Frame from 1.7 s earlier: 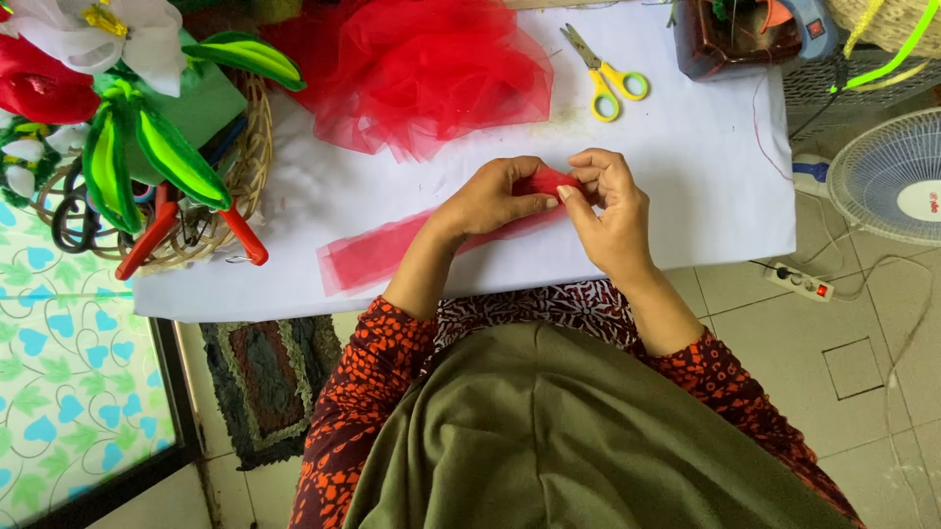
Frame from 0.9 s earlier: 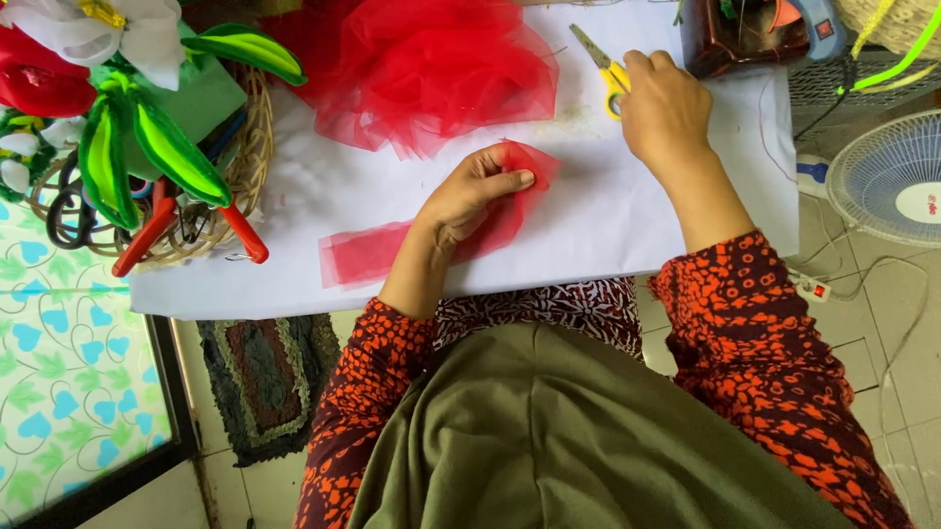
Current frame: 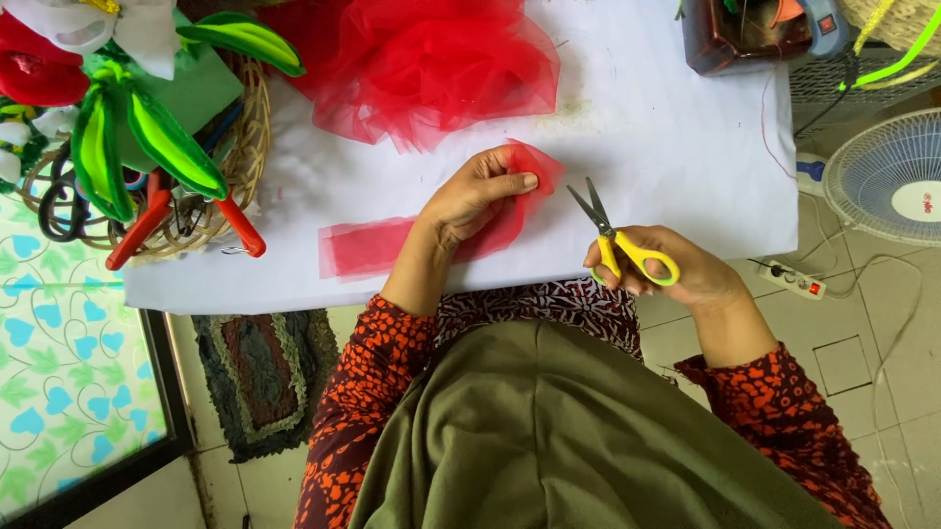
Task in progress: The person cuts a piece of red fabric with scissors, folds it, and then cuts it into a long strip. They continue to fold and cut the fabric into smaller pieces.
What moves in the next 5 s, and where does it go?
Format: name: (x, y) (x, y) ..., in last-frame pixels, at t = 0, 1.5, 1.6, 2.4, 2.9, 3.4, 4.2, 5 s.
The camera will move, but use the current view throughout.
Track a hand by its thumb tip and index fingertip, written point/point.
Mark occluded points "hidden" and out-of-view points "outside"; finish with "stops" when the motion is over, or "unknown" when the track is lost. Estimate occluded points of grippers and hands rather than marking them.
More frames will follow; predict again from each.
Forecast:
yellow-handled scissors: (612, 240) (610, 232) (611, 232) (614, 226) (617, 220) (631, 206) (650, 72) (668, 64)
layered red tulle strip: (473, 245) (472, 246) (473, 246) (477, 246) (476, 247) (476, 248) (491, 227) (491, 227)
bundle of red tulle: (426, 66) (426, 66) (426, 66) (426, 66) (426, 66) (426, 66) (426, 66) (384, 14)
left hand: (538, 182)/(539, 175) (559, 202)/(559, 195) (561, 204)/(562, 195) (570, 213)/(573, 203) (571, 217)/(574, 210) (569, 219)/(576, 212) (551, 176)/(543, 126) (406, 61)/(362, 18)
right hand: (650, 263)/(589, 258) (632, 250)/(591, 253) (639, 252)/(588, 257) (651, 243)/(585, 251) (640, 244)/(587, 247) (650, 232)/(598, 230) (644, 104)/(654, 101) (513, 85)/(498, 53)

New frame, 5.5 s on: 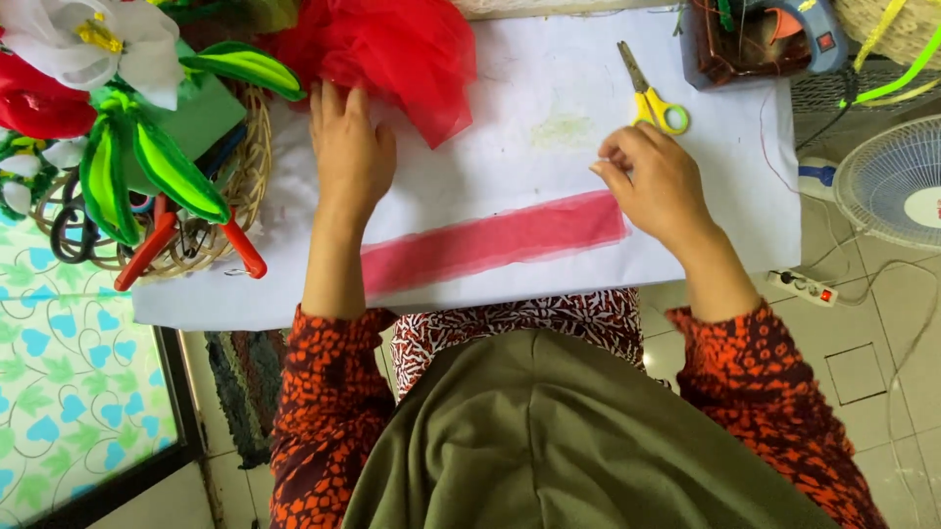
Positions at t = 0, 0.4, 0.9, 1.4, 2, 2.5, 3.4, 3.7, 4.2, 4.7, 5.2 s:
layered red tulle strip: (485, 244) (494, 242) (486, 246) (486, 246) (486, 246) (486, 246) (486, 246) (486, 246) (486, 246) (485, 235) (477, 188)
thin dark wire: hidden hidden (482, 87) (519, 87) (565, 87) (537, 86) (506, 167) (517, 140) (540, 54) (550, 56) (550, 56)
left hand: (376, 133)/(362, 90) (396, 216)/(378, 186) (401, 247)/(387, 224) (397, 247)/(387, 222) (390, 247)/(380, 221) (387, 245)/(379, 224) (390, 247)/(383, 225) (390, 247)/(383, 225) (388, 252)/(382, 223) (390, 242)/(383, 238) (390, 206)/(380, 180)
right hand: (598, 167)/(607, 162) (599, 201)/(603, 181) (484, 85)/(497, 80) (594, 102)/(586, 101) (629, 124)/(631, 109) (590, 142)/(600, 147) (534, 146)/(550, 140) (554, 138)/(566, 140) (570, 77)/(572, 68) (579, 203)/(583, 197) (566, 131)/(568, 123)

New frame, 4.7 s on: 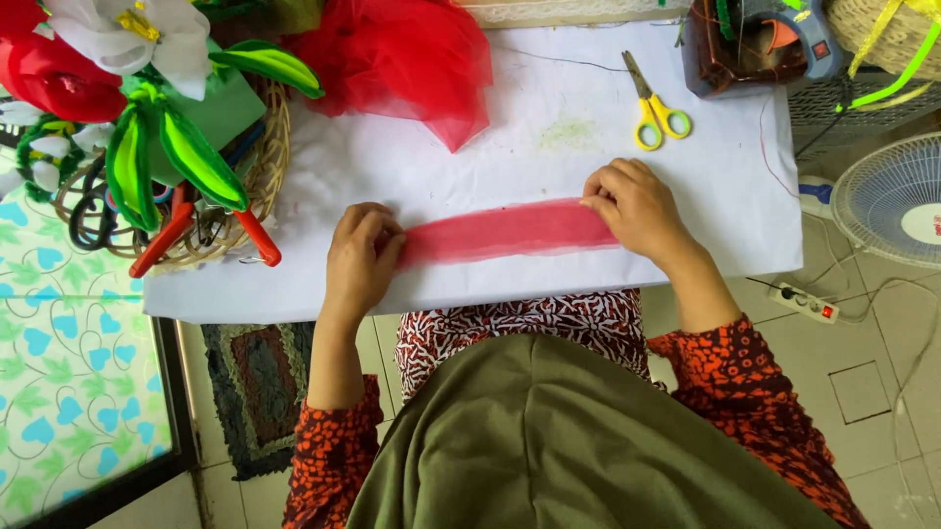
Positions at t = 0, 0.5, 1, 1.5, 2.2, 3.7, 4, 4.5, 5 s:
layered red tulle strip: (496, 234) (489, 187) (483, 191) (483, 191) (479, 156) (471, 155) (473, 153) (463, 162) (496, 152)
bundle of red tulle: (400, 65) (400, 65) (396, 44) (400, 60) stops
left hand: (402, 239)/(395, 234) (404, 202)/(396, 176) (440, 121)/(450, 97) (390, 199)/(384, 163) (355, 169)/(347, 169) (335, 166)/(336, 174) (344, 159)/(344, 168) (368, 151)/(356, 162) (397, 156)/(382, 150)
right hand: (588, 204)/(592, 198) (576, 133)/(578, 126) (481, 123)/(464, 110) (535, 113)/(524, 90) (580, 112)/(586, 110) (582, 106)/(591, 109) (586, 100)/(592, 103) (471, 141)/(473, 129) (408, 161)/(405, 152)

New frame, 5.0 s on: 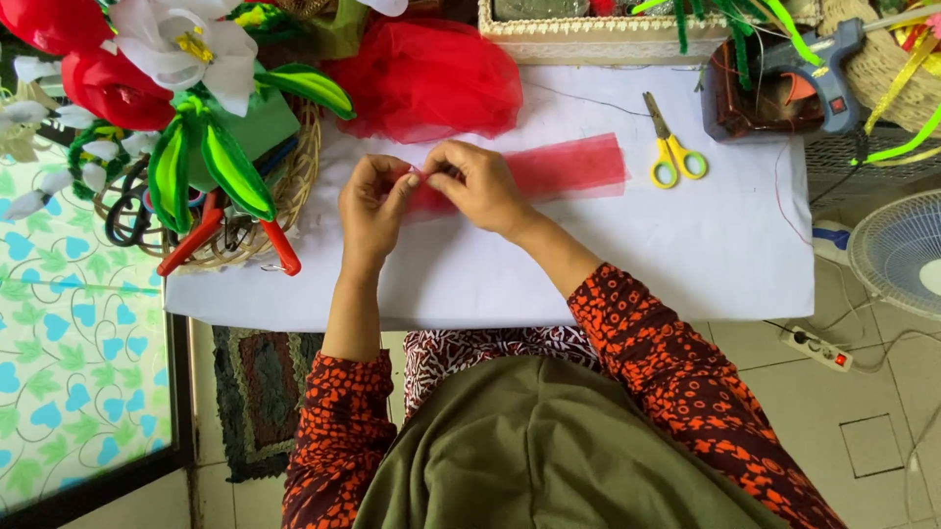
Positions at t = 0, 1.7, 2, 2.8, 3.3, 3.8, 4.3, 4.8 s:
layered red tulle strip: (516, 176) (498, 180) stops
single sheer red tulle strip: hidden hidden (724, 196) (542, 259) (544, 260) (541, 261) (524, 342) (532, 321)
left hand: (420, 173)/(406, 167) (393, 191)/(375, 174) (418, 200)/(383, 165) (443, 247)/(453, 231) (422, 247)/(428, 242) (416, 276)/(425, 270) (465, 325)/(475, 328) (494, 279)/(504, 278)

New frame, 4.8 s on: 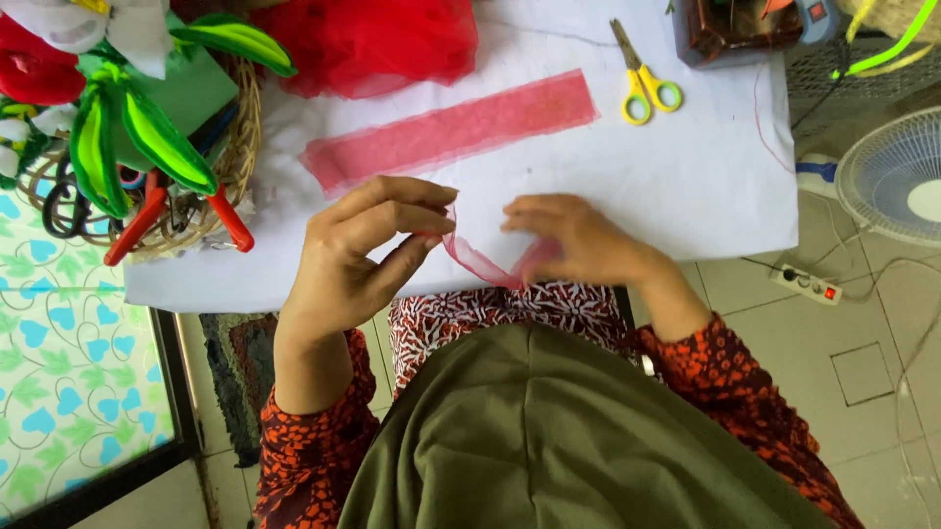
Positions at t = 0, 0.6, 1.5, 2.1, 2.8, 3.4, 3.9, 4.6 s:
single sheer red tulle strip: (497, 276) (506, 188) (505, 201) (518, 198) (516, 199) (517, 205) (511, 205) (496, 206)
left hand: (442, 232)/(451, 229) (368, 207)/(377, 200) (369, 218)/(364, 205) (490, 215)/(489, 194) (488, 206)/(482, 202) (476, 210)/(473, 194) (456, 203)/(462, 184) (431, 219)/(417, 186)
right hand: (524, 276)/(504, 224) (637, 182)/(639, 179) (637, 176)/(635, 153) (647, 171)/(650, 157) (645, 172)/(641, 161) (643, 171)/(641, 167) (627, 178)/(621, 173) (622, 177)/(618, 171)

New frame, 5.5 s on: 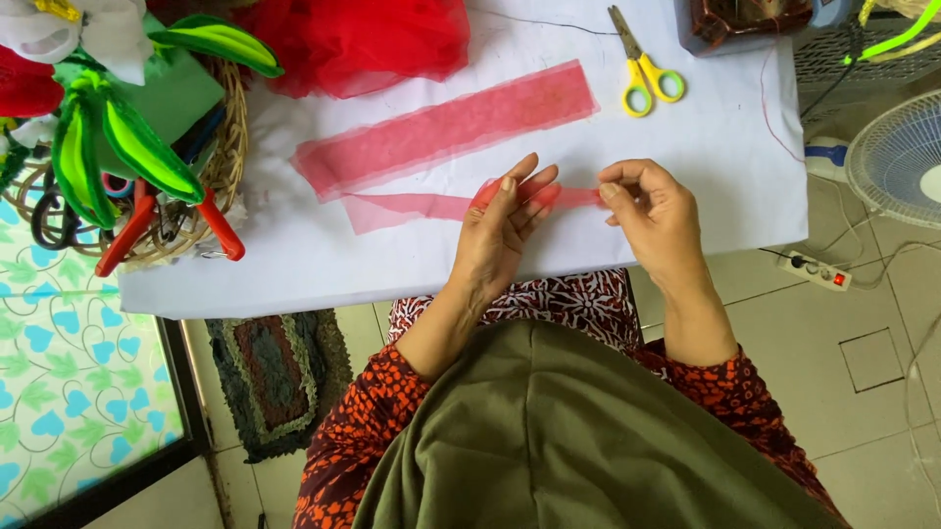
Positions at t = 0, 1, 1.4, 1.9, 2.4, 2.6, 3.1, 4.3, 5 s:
left hand: (511, 178)/(533, 158) (513, 166)/(530, 156) (514, 167)/(532, 157) (538, 181)/(557, 163) (537, 184)/(551, 164) (543, 195)/(546, 166) (542, 190)/(540, 175) (543, 180)/(534, 187) (569, 196)/(557, 185)
right hand: (606, 185)/(604, 174) (576, 217)/(580, 189) (578, 211)/(585, 192) (585, 195)/(589, 187) (581, 190)/(585, 185) (579, 194)/(584, 184) (580, 198)/(587, 192) (589, 203)/(592, 188) (588, 198)/(593, 174)

